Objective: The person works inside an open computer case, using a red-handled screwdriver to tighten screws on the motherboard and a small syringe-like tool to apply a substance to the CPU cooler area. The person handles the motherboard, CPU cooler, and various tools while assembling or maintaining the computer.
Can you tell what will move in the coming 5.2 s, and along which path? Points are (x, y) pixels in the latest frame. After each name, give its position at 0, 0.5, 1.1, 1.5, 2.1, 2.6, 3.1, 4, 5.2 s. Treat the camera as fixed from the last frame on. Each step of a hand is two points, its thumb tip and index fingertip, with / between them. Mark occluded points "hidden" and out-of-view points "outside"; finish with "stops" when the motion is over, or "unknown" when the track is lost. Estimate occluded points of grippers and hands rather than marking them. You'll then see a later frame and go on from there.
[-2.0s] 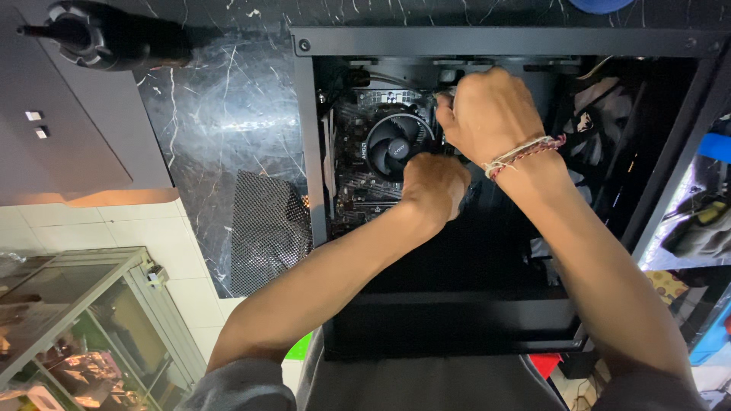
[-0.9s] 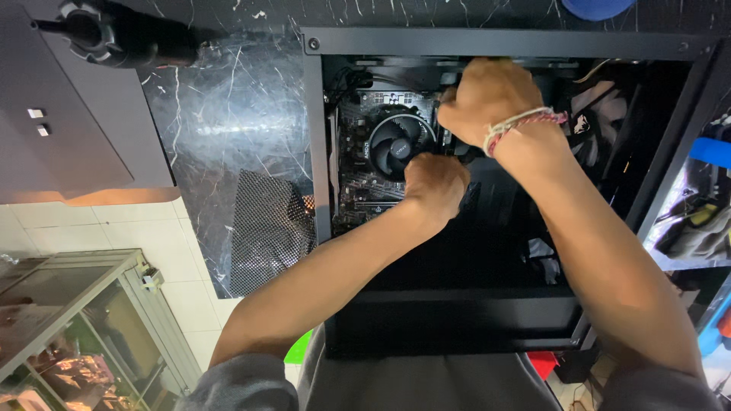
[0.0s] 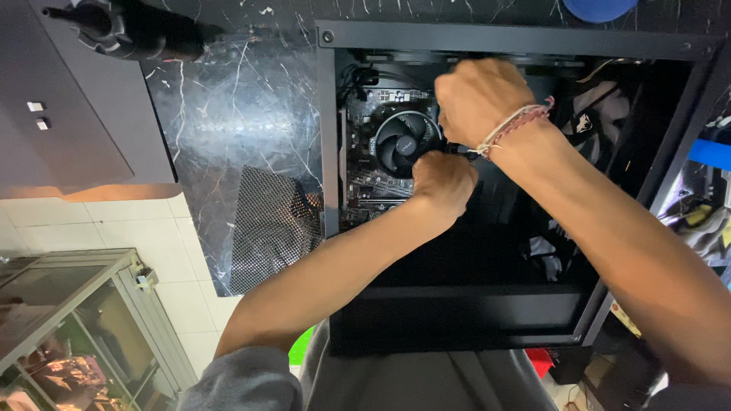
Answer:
black and white screwdriver with yellow tip collar: hidden hidden hidden hidden (450, 103) (464, 93) (459, 98) hidden hidden
left hand: (451, 208)/(456, 192) (447, 207)/(456, 190) (440, 197)/(452, 193) (451, 184)/(461, 180) (456, 174)/(462, 180) (459, 180)/(460, 174) (470, 168)/(470, 165) (463, 171)/(472, 176) (469, 166)/(473, 168)
right hand: (451, 113)/(464, 109) (445, 97)/(465, 99) (452, 96)/(471, 102) (439, 81)/(461, 95) (452, 86)/(462, 126) (453, 90)/(487, 112) (464, 106)/(482, 103) (437, 118)/(461, 78) (454, 111)/(479, 113)

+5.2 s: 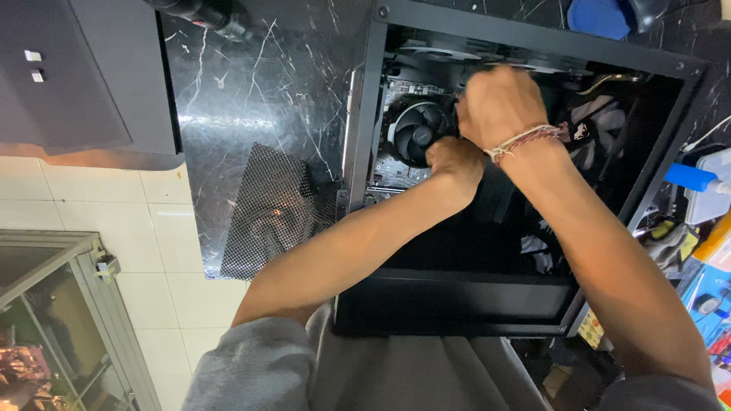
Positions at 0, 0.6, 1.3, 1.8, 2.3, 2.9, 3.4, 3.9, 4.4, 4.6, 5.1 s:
black and white screwdriver with yellow tip collar: hidden hidden hidden (476, 89) hidden hidden (489, 90) (513, 91) (512, 82) (525, 78) (557, 93)
left hand: (465, 162)/(468, 166) (461, 170)/(465, 175) (464, 170)/(466, 172) (458, 174)/(464, 175) (463, 165)/(466, 171) (459, 171)/(463, 171) (447, 175)/(458, 179) (424, 97)/(433, 92) (434, 87)/(436, 79) (430, 90)/(439, 80) (431, 82)/(435, 83)
right hand: (464, 101)/(487, 106) (465, 94)/(495, 102) (497, 109)/(480, 90) (492, 96)/(494, 87) (475, 108)/(483, 85) (510, 91)/(480, 94) (502, 97)/(487, 80) (519, 95)/(527, 74) (492, 86)/(512, 78) (529, 81)/(533, 59) (570, 96)/(572, 82)

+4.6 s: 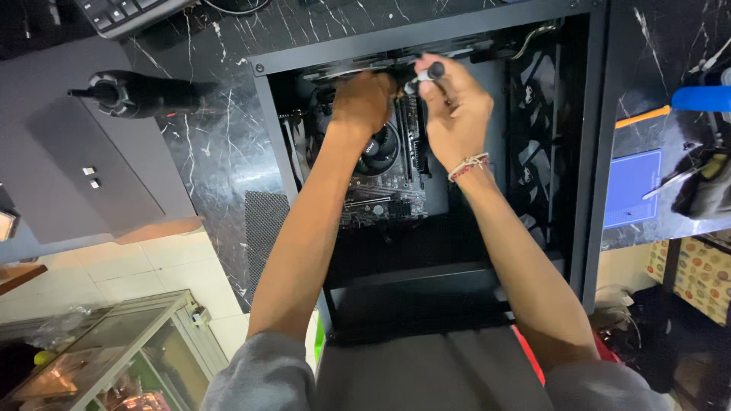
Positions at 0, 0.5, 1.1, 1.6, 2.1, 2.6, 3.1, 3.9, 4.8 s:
black and white screwdriver with yellow tip collar: (420, 78) (447, 83) (469, 104) (478, 119) (483, 123) (449, 89) (433, 89) (437, 81) (464, 186)
left hand: (381, 105)/(389, 93) (380, 98)/(387, 97) (382, 97)/(383, 92) (372, 97)/(384, 88) (376, 103)/(382, 97) (379, 104)/(389, 106) (382, 112)/(372, 98) (372, 105)/(377, 102) (424, 178)/(427, 157)
right hand: (424, 79)/(422, 59) (457, 82)/(460, 67) (482, 103)/(486, 87) (493, 119)/(497, 103) (501, 125)/(503, 110) (478, 78)/(484, 82) (468, 72)/(475, 92) (478, 57)/(477, 85) (501, 180)/(495, 220)

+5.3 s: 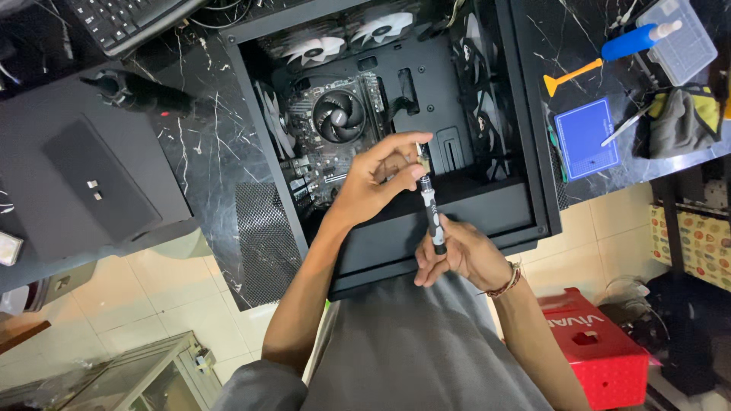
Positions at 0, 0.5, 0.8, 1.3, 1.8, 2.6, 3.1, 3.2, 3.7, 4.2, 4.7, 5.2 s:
black and white screwdriver with yellow tip collar: (429, 196) (430, 198) (430, 179) (403, 149) (389, 153) (422, 158) (415, 160) (413, 158) (405, 161) (362, 173) (355, 174) (346, 180)
left hand: (423, 170)/(429, 134) (373, 190)/(388, 163) (373, 203)/(371, 165) (305, 144)/(330, 132) (305, 139)/(329, 162) (366, 224)/(355, 254) (375, 219)/(366, 241) (380, 219)/(368, 244) (368, 221)/(362, 252) (369, 203)/(367, 219) (375, 207)/(373, 215) (376, 211)/(374, 217)
right hand: (441, 214)/(424, 257) (459, 211)/(453, 202) (466, 165)/(454, 173) (405, 143)/(407, 140) (395, 142)/(391, 147) (447, 136)/(434, 160) (430, 142)/(428, 153) (428, 141)/(426, 150) (423, 145)/(418, 157) (376, 168)/(365, 163) (368, 173)/(352, 167) (346, 185)/(336, 182)

